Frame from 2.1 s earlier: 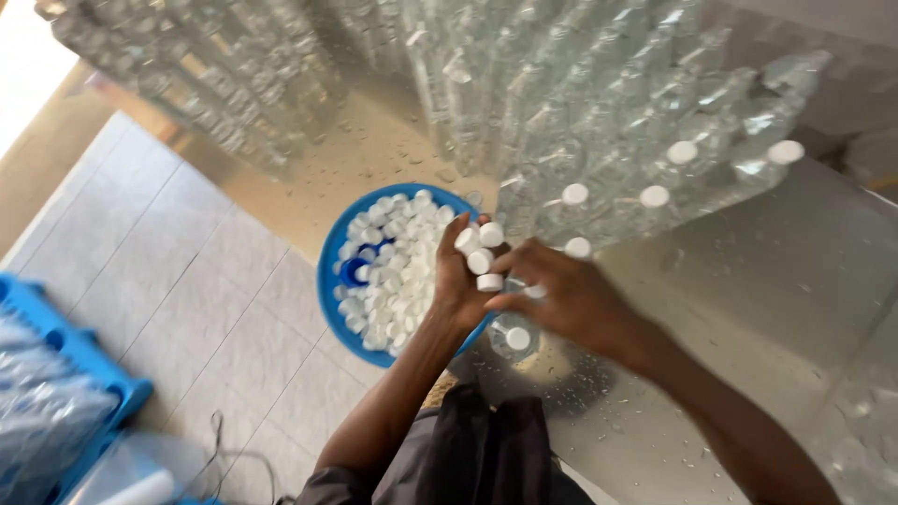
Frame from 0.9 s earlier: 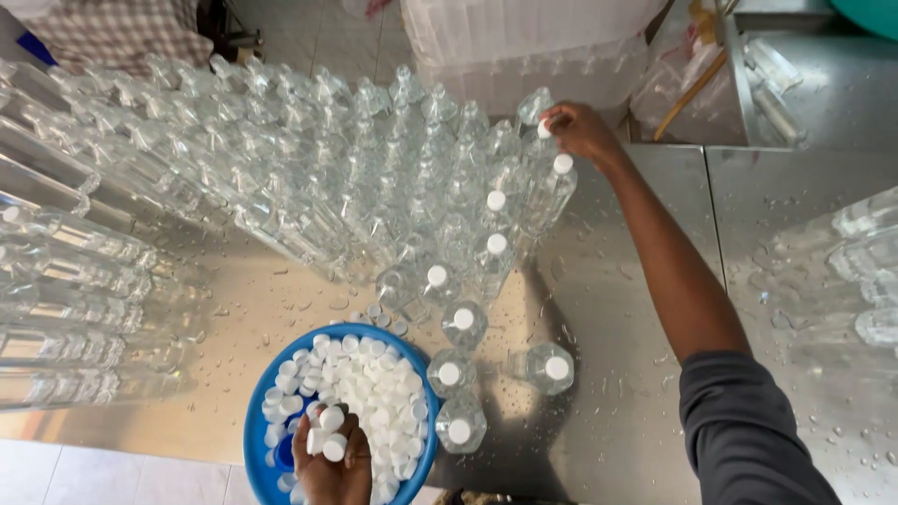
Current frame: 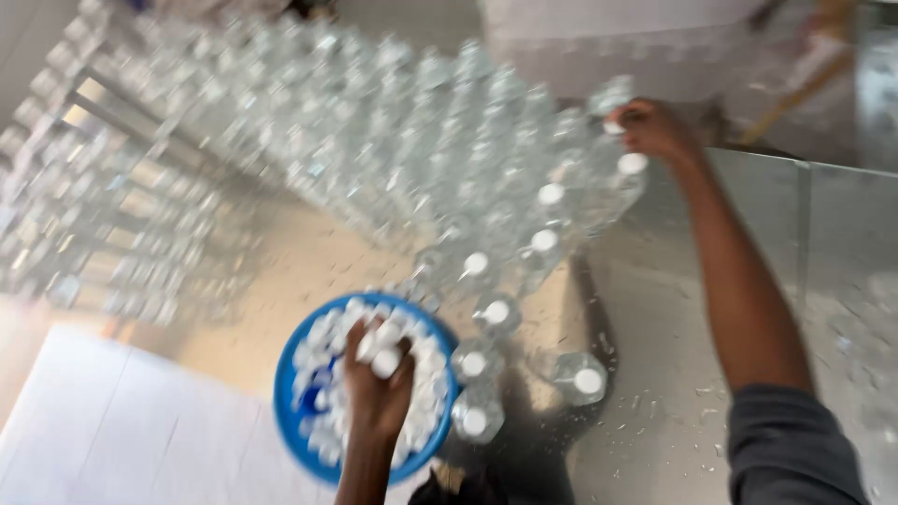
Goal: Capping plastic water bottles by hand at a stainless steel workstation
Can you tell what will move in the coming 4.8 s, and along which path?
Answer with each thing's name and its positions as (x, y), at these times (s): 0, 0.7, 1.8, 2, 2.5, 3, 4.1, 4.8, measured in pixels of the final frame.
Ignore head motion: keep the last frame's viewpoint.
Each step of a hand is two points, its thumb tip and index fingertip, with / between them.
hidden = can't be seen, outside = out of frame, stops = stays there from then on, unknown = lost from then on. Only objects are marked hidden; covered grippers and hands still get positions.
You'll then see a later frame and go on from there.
handful of white caps: (380, 348) (436, 347) (377, 378) (386, 372) (432, 364) (441, 384) (365, 390) (409, 398)
white bottle cap: hidden (460, 328) (628, 66) (626, 74) (628, 84) stops
white bottle cap: hidden hidden hidden hidden hidden (457, 332) (579, 114) (570, 121)
left hand: (363, 321)/(376, 326) (425, 310)/(446, 316) (358, 345)/(375, 349) (369, 340)/(385, 343) (406, 320)/(438, 339) (408, 334)/(447, 360) (335, 357)/(369, 366) (372, 346)/(435, 371)
right hand: (617, 135)/(613, 117) (454, 338)/(447, 320) (632, 68)/(625, 70) (625, 68)/(618, 72) (488, 272)/(480, 264) (455, 349)/(447, 325) (573, 109)/(574, 110) (408, 370)/(390, 331)

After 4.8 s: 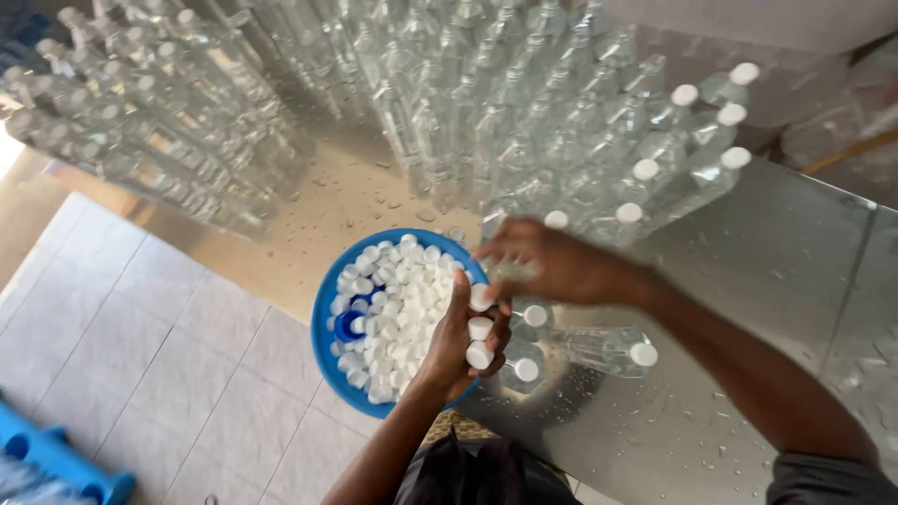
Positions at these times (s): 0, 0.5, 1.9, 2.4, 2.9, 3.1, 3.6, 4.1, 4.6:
handful of white caps: (480, 330) (461, 330) (468, 295) (478, 304) (410, 343) (412, 341) (451, 330) (502, 323) hidden
white bottle cap: (481, 296) (606, 161) (677, 129) stops
white bottle cap: hidden hidden (471, 297) (553, 217) (593, 168) stops
white bottle cap: hidden hidden hidden hidden hidden hidden hidden (489, 290) (613, 121)
left hand: (451, 273)/(509, 309) (449, 279)/(482, 300) (462, 285)/(461, 282) (474, 280)/(477, 284) (401, 320)/(409, 318) (396, 314)/(416, 320) (431, 293)/(460, 317) (472, 275)/(520, 279) (417, 317)/(412, 297)
right hand: (489, 300)/(473, 261) (602, 173)/(587, 151) (561, 222)/(544, 193) (549, 237)/(544, 206) (587, 160)/(586, 167) (589, 160)/(589, 168) (582, 158)/(610, 142) (483, 312)/(491, 288) (598, 126)/(611, 119)

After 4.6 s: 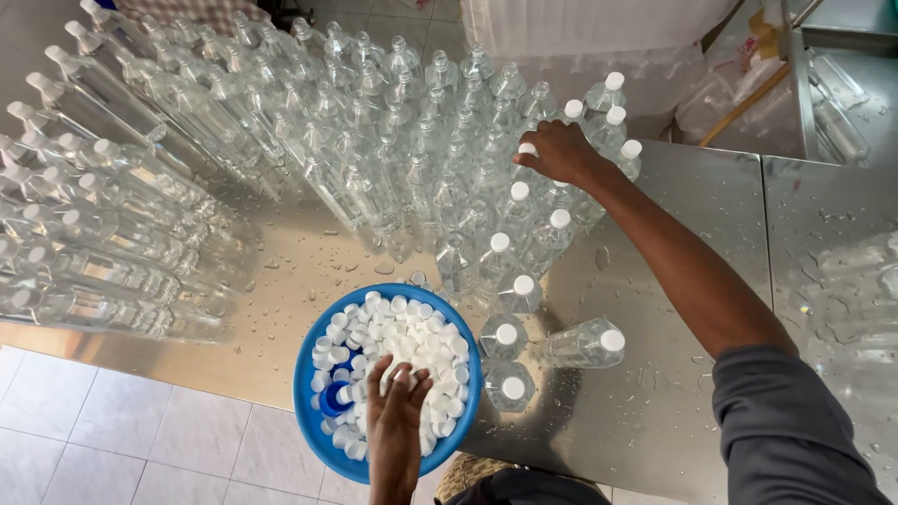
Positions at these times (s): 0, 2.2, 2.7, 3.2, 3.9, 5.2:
handful of white caps: hidden hidden hidden hidden (378, 383) (404, 397)
left hand: (400, 376)/(391, 357) (434, 340)/(408, 319) (456, 347)/(444, 326) (448, 358)/(430, 340) (360, 350)/(379, 354) (393, 374)/(400, 370)

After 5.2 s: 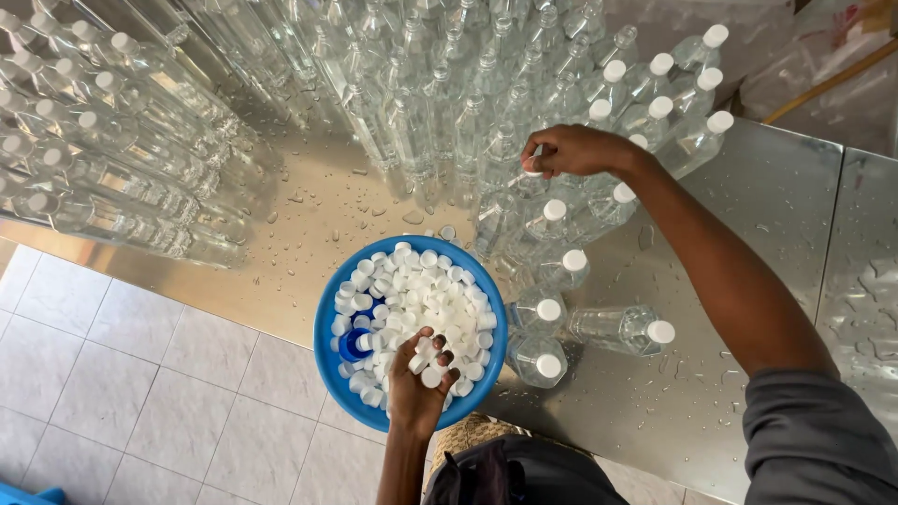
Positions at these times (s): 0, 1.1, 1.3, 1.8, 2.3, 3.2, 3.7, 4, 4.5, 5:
handful of white caps: (428, 363) (449, 335) (435, 345) (431, 364) (433, 368) (460, 368) (445, 362) (434, 358) (450, 326) (490, 324)
white bottle cap: hidden (472, 272) (497, 203) stops
white bottle cap: hidden hidden hidden hidden hidden (465, 336) (559, 112) (550, 118) stops
left hand: (419, 338)/(426, 335) (430, 300)/(448, 303) (420, 312)/(431, 310) (421, 334)/(432, 332) (422, 337)/(436, 334) (452, 328)/(466, 352) (441, 328)/(454, 321) (415, 321)/(443, 330) (440, 296)/(467, 287) (473, 279)/(506, 313)
right hand: (525, 167)/(527, 168) (474, 287)/(465, 271) (496, 217)/(499, 205) (500, 214)/(502, 199) (500, 202)/(498, 200) (456, 361)/(459, 337) (552, 114)/(550, 103) (546, 113)/(542, 115) (548, 118)/(541, 118) (487, 318)/(477, 288)

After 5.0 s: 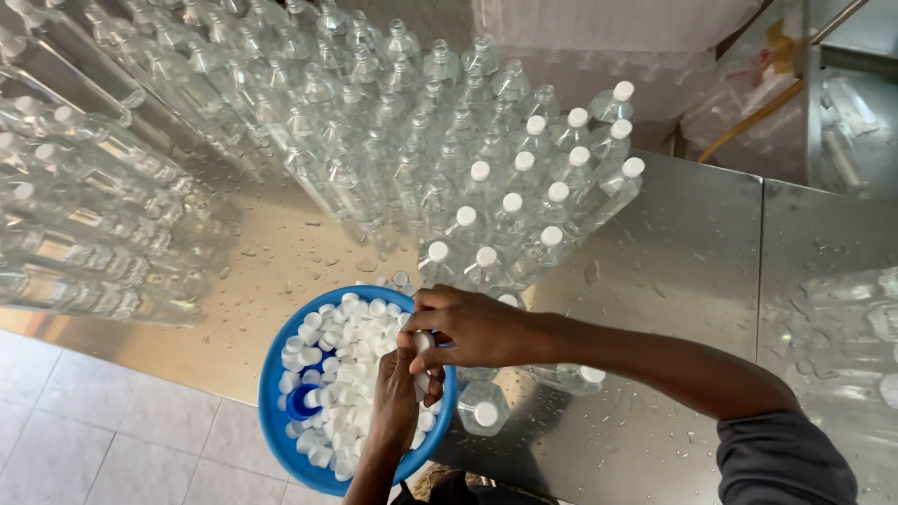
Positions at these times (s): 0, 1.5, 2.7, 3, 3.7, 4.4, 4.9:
handful of white caps: (422, 376) (397, 375) hidden hidden hidden hidden hidden
white bottle cap: (422, 342) (491, 134) stops
white bottle cap: hidden hidden hidden (369, 390) (413, 265) (513, 96) hidden
left hand: (402, 332)/(441, 363) (386, 356)/(396, 362) (365, 388)/(365, 363) (376, 407)/(374, 368) (440, 289)/(422, 263) (380, 396)/(372, 380) (375, 397)/(362, 378)
right hand: (414, 372)/(409, 341) (483, 132)/(490, 112) (539, 85)/(538, 89) (539, 89)/(536, 91) (417, 288)/(402, 265) (512, 87)/(500, 95) unknown

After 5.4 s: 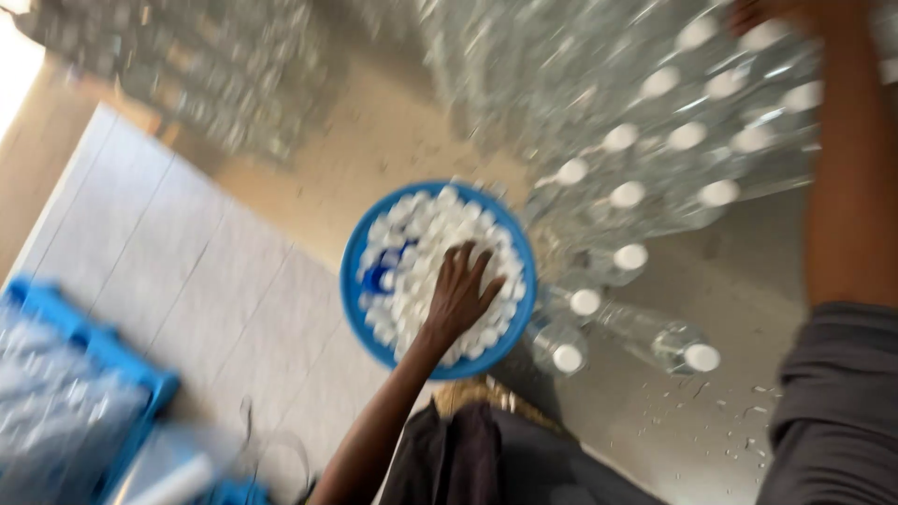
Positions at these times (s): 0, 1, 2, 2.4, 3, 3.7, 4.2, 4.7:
handful of white caps: hidden hidden (435, 275) (432, 263) (437, 259) (433, 251) (443, 257) (457, 254)
white bottle cap: hidden hidden (431, 305) (433, 293) (541, 189) (626, 77) (619, 68) (610, 56)
left hand: (505, 278)/(490, 253) (489, 241)/(479, 246) (422, 227)/(440, 239) (420, 217)/(440, 238) (421, 216)/(441, 226) (421, 218)/(435, 228) (436, 221)/(447, 231) (456, 216)/(467, 219)

